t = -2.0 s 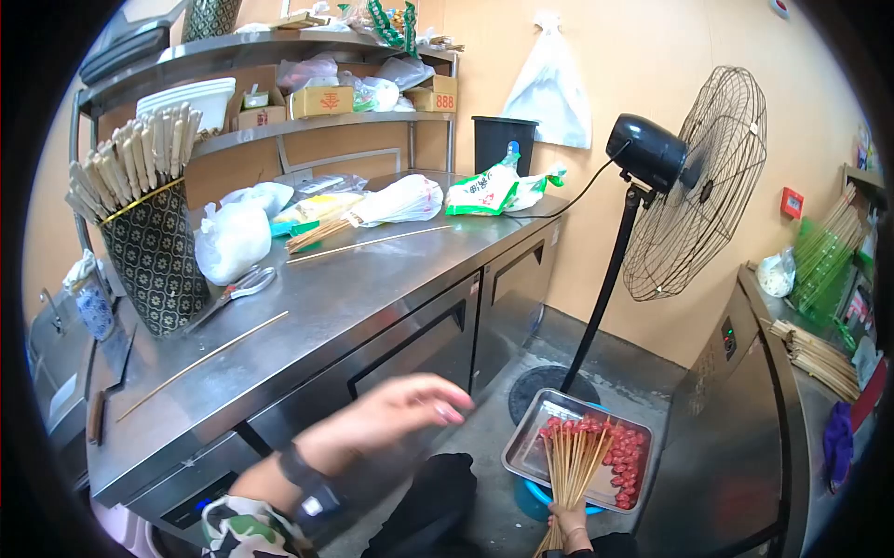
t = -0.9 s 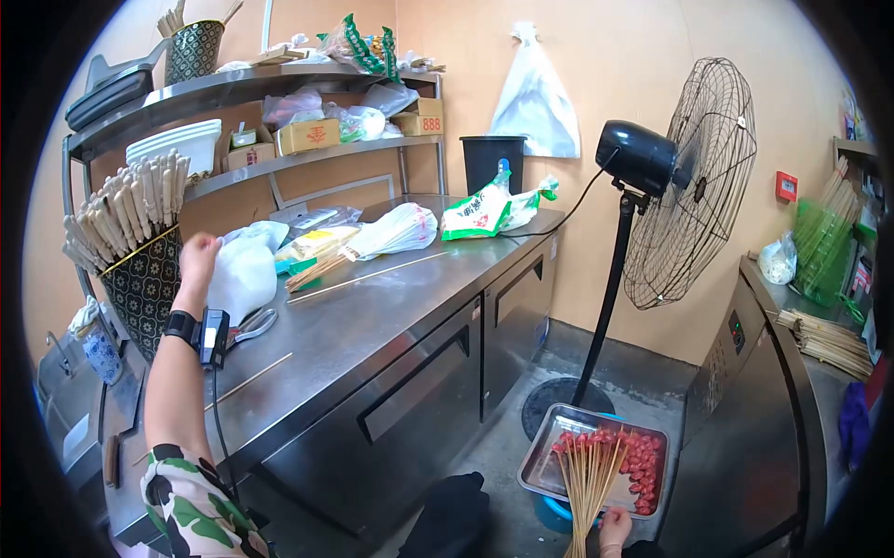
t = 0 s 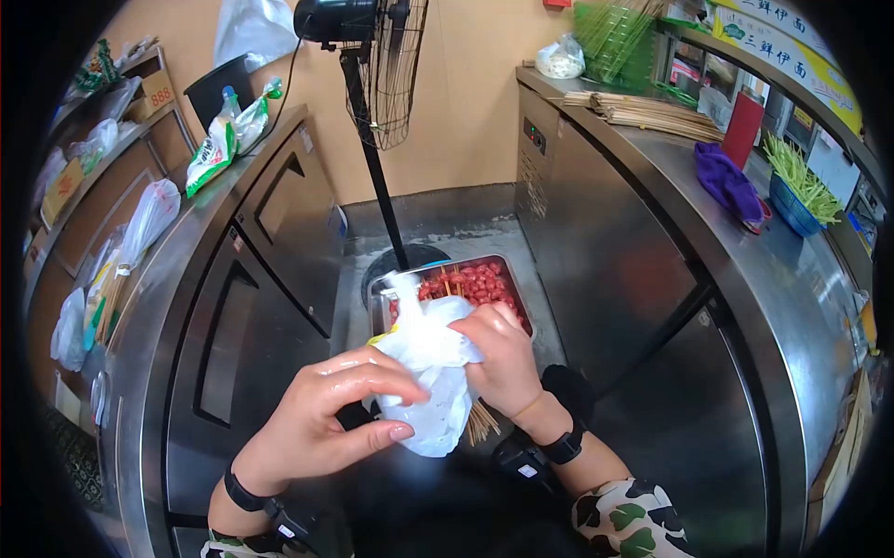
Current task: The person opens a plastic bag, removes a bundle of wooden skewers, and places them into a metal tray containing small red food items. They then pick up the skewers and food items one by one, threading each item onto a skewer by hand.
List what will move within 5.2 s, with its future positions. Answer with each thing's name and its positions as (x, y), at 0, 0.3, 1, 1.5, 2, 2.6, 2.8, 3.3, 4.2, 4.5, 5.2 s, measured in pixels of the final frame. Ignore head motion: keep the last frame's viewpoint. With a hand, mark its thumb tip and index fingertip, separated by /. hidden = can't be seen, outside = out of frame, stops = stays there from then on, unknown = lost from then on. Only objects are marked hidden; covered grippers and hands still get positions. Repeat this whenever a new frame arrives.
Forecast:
large white plastic bag holding other bags: (426, 370) (455, 356) (402, 392) (442, 378) (432, 362) (394, 372) (384, 377) (422, 378) (89, 338) (88, 347) (88, 347)
white plastic bag with yellow label: hidden hidden hidden hidden hidden hidden hidden hidden (486, 295) (360, 309) (385, 377)
left hand: (408, 425)/(413, 397) (404, 388)/(410, 359) (365, 362)/(372, 353) (372, 367)/(375, 358) (341, 326)/(340, 325) (323, 348)/(327, 356) (314, 364)/(319, 366) (328, 334)/(336, 342) unknown
right hand: (466, 350)/(456, 331) (482, 370)/(475, 357) (428, 397)/(427, 349) (464, 346)/(469, 338) (510, 333)/(508, 317) (440, 378)/(428, 370) (434, 401)/(416, 379) (496, 316)/(493, 301) (544, 279)/(526, 255) (428, 313)/(402, 283) (409, 383)/(413, 322)

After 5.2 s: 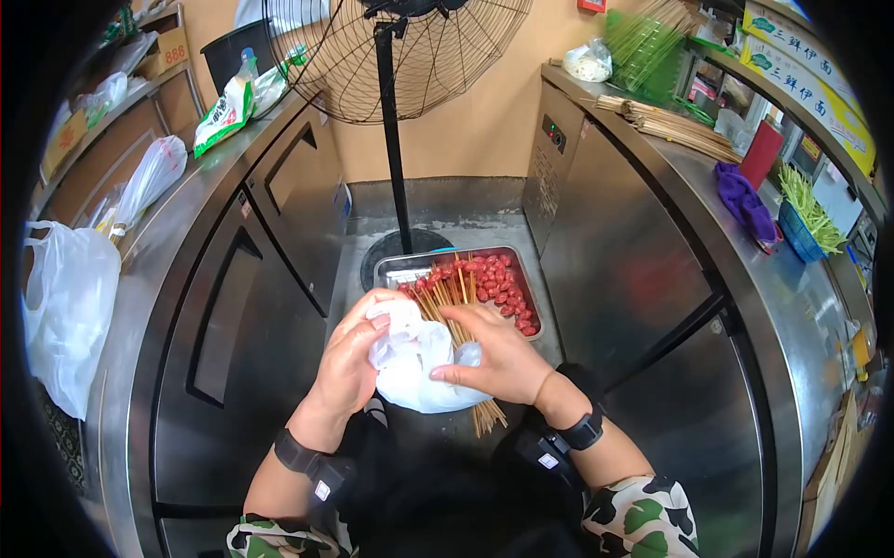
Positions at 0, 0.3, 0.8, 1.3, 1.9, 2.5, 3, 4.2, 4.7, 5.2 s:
white plastic bag with yellow label: (422, 363) (432, 358) (443, 345) (439, 353) (488, 365) (488, 353) (470, 344) (414, 382) (413, 359) (403, 305)
left hand: (389, 324)/(404, 302) (425, 347)/(395, 280) (411, 326)/(419, 311) (379, 320)/(412, 317) (427, 412)/(441, 398) (411, 376)/(418, 350) (369, 370)/(385, 344) (329, 357)/(334, 339) (363, 364)/(369, 353) (362, 375)/(374, 356)
right hand: (443, 371)/(450, 306) (456, 336)/(455, 323) (493, 313)/(464, 303) (504, 363)/(510, 300) (547, 284)/(523, 286) (565, 321)/(542, 293) (586, 309)/(566, 288) (475, 351)/(467, 346) (452, 357)/(447, 344) (466, 323)/(462, 304)

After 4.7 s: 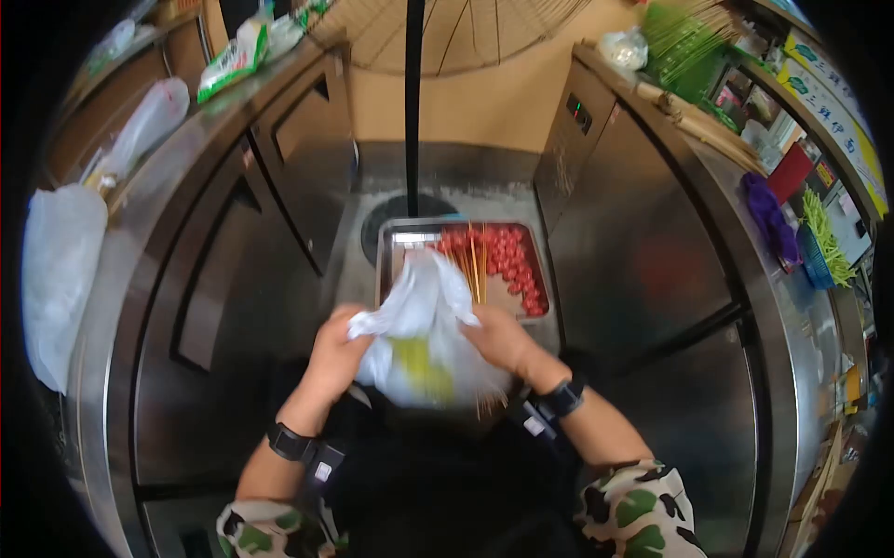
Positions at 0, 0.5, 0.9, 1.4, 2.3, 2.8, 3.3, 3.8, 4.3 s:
white plastic bag with yellow label: (423, 335) (418, 274) (430, 308) (413, 348) (328, 267) (340, 264) (370, 244) (396, 250) (403, 231)
bundle of wooden skewers with red sausages: (469, 272) (469, 272) hidden hidden (457, 289) (484, 282) (490, 298) (441, 347) (437, 330)
left hand: (368, 337)/(375, 325) (368, 350)/(383, 329) (289, 360)/(263, 314) (325, 324)/(334, 301) (238, 281)/(256, 262) (250, 261)/(267, 247) (300, 213)/(328, 209) (318, 232)/(331, 228) (438, 281)/(446, 242)
right hand: (464, 335)/(460, 321) (485, 300)/(482, 279) (571, 286)/(560, 246) (507, 297)/(494, 288) (456, 338)/(496, 295) (476, 321)/(511, 289) (531, 382)/(528, 316) (507, 419)/(485, 358) (466, 396)/(470, 328)

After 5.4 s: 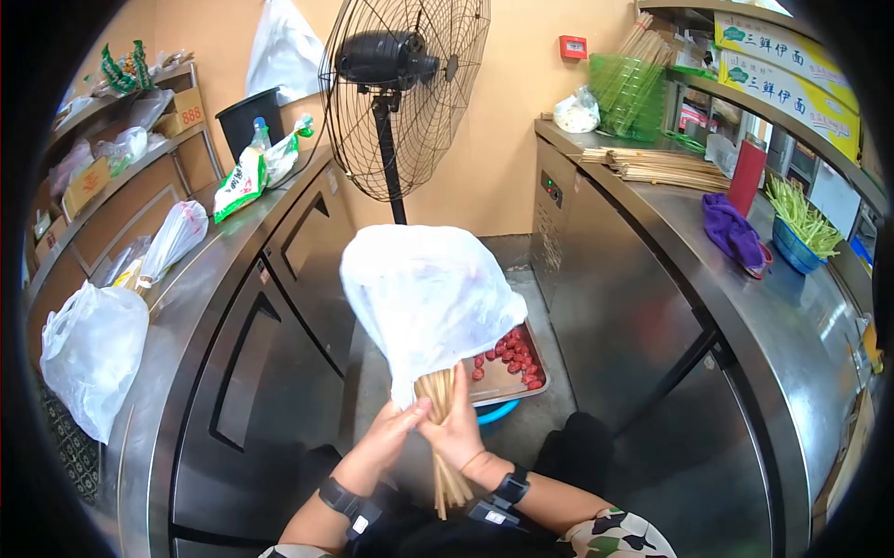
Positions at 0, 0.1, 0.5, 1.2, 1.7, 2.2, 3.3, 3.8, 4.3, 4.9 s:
white plastic bag with yellow label: (426, 296) (421, 294) (407, 331) (380, 323) (497, 350) (492, 351) (467, 307) (470, 345) (456, 375) (462, 360)
bundle of wooden skewers with red sausages: (437, 391) (427, 391) (396, 424) (370, 408) (415, 425) (430, 435) (437, 392) (458, 419) (470, 435) (462, 426)
left hand: (426, 402)/(430, 382) (430, 406)/(433, 386) (394, 441)/(400, 410) (383, 399)/(357, 366) (415, 434)/(424, 401) (445, 447)/(438, 400) (413, 394)/(442, 391) (465, 424)/(448, 389) (423, 419)/(428, 421) (460, 402)/(468, 388)
right hand: (415, 414)/(463, 361) (407, 420)/(450, 367) (487, 353)/(499, 312) (415, 464)/(402, 455) (419, 395)/(436, 372) (441, 437)/(449, 412) (508, 405)/(505, 400) (459, 393)/(456, 394) (466, 406)/(468, 413) (465, 411)/(476, 408)

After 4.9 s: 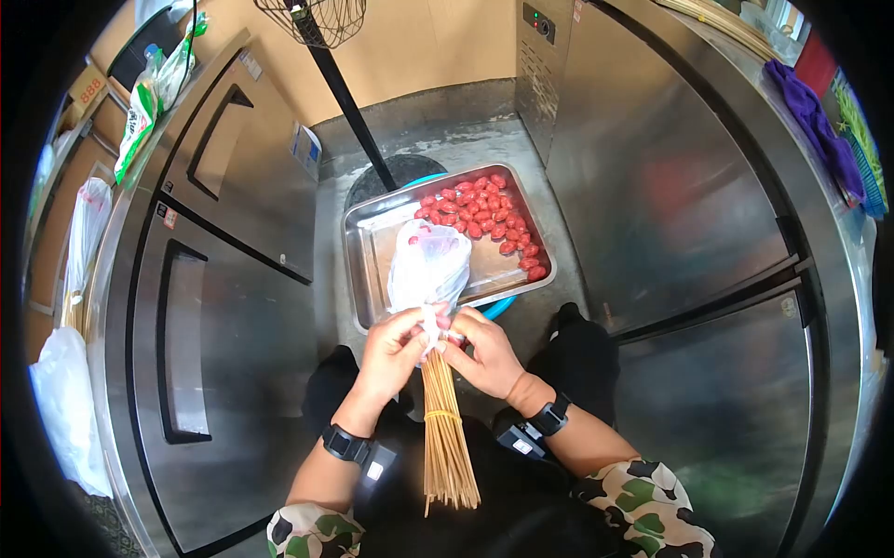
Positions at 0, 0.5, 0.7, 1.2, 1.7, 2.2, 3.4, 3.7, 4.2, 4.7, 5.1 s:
white plastic bag with yellow label: (427, 268) (422, 262) (435, 260) (437, 266) (436, 265) (437, 269) (405, 277) (405, 275) (422, 271) (414, 273) (408, 271)
left hand: (431, 333)/(441, 309) (406, 342)/(407, 318) (407, 342)/(410, 322) (418, 346)/(423, 336) (422, 354)/(423, 355) (423, 349)/(423, 339) (431, 364)/(438, 363) (404, 353)/(431, 359) (406, 344)/(432, 358) (410, 345)/(433, 365) (411, 343)/(437, 355)
right hand: (440, 347)/(455, 340) (426, 331)/(428, 315) (413, 331)/(413, 318) (431, 341)/(426, 333) (418, 356)/(405, 337) (427, 348)/(429, 346) (429, 324)/(430, 330) (423, 320)/(427, 324) (432, 338)/(431, 335) (427, 335)/(432, 331) (429, 343)/(430, 336)

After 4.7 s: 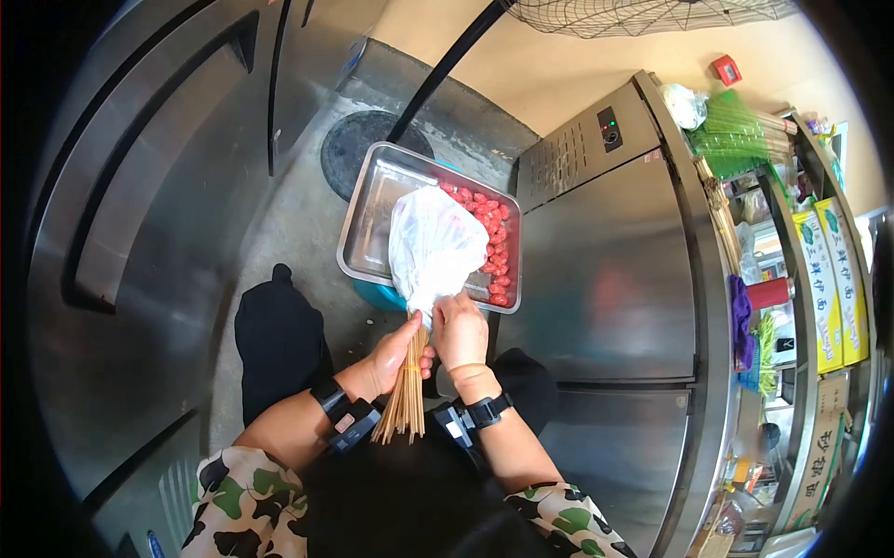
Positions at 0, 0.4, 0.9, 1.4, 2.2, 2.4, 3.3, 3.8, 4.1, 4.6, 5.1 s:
white plastic bag with yellow label: (434, 247) (433, 242) (431, 240) (429, 239) (424, 232) (458, 142) hidden hidden hidden hidden hidden
bundle of wooden skewers with red sausages: (415, 339) (418, 336) (417, 335) (415, 329) (390, 328) (383, 291) hidden hidden hidden hidden hidden
left hand: (417, 311)/(428, 340) (422, 310)/(433, 332) (415, 305)/(429, 330) (412, 301)/(428, 326) (407, 376)/(399, 357) (417, 377)/(414, 335) (791, 108)/(772, 78) (596, 264)/(596, 245) (412, 202)/(424, 196) (392, 193)/(395, 192) (384, 186)/(383, 188)
right hand: (439, 311)/(443, 309) (433, 319)/(435, 312) (436, 315)/(428, 315) (437, 316)/(441, 310) (449, 343)/(448, 348) (454, 343)/(454, 347) (428, 359)/(425, 363) (432, 365)/(433, 365) (438, 356)/(439, 354) (512, 309)/(508, 311) (722, 223)/(730, 206)

